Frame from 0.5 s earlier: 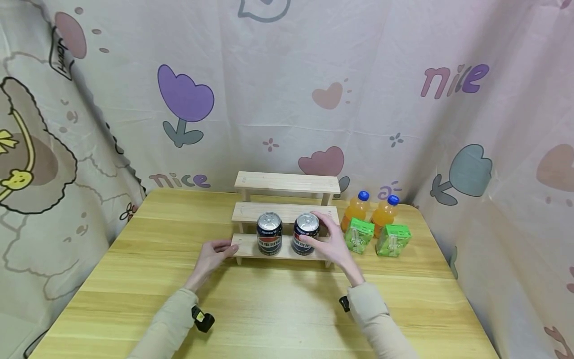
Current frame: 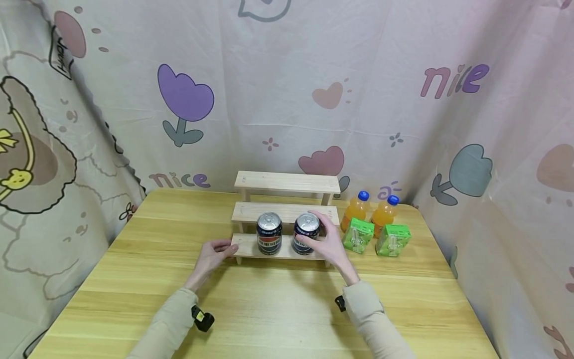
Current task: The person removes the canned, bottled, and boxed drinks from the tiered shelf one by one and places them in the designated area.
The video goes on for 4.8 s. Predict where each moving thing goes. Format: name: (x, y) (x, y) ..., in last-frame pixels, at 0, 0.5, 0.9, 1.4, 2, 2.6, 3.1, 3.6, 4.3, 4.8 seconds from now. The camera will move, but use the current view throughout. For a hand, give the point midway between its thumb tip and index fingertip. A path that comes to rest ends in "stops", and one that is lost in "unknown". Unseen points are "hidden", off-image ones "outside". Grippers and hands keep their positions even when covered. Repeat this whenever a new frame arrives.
black Pepsi can: (306, 233) (307, 233) (317, 236) (338, 241) (366, 249) (392, 257) (397, 258) stops
right hand: (297, 226) (300, 227) (310, 229) (332, 233) (363, 240) (391, 249) (395, 250) (397, 250) (400, 248) (394, 235)

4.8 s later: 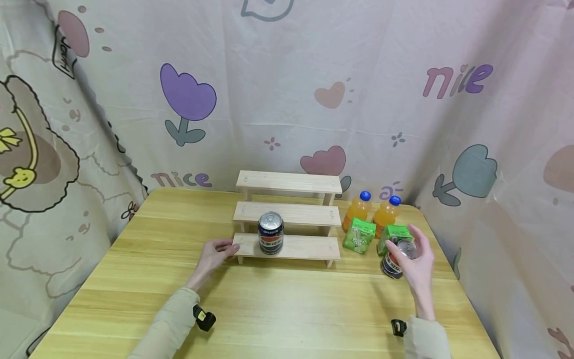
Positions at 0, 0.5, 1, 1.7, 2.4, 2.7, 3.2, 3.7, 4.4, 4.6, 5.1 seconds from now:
black Pepsi can: (271, 233) (271, 233) (271, 233) (271, 233) (271, 233) (276, 233) (295, 231) (339, 235) (365, 249) (364, 251) (365, 256)
right hand: (396, 236) (357, 226) (306, 228) (271, 228) (260, 227) (266, 227) (288, 225) (333, 229) (361, 243) (361, 246) (361, 250)

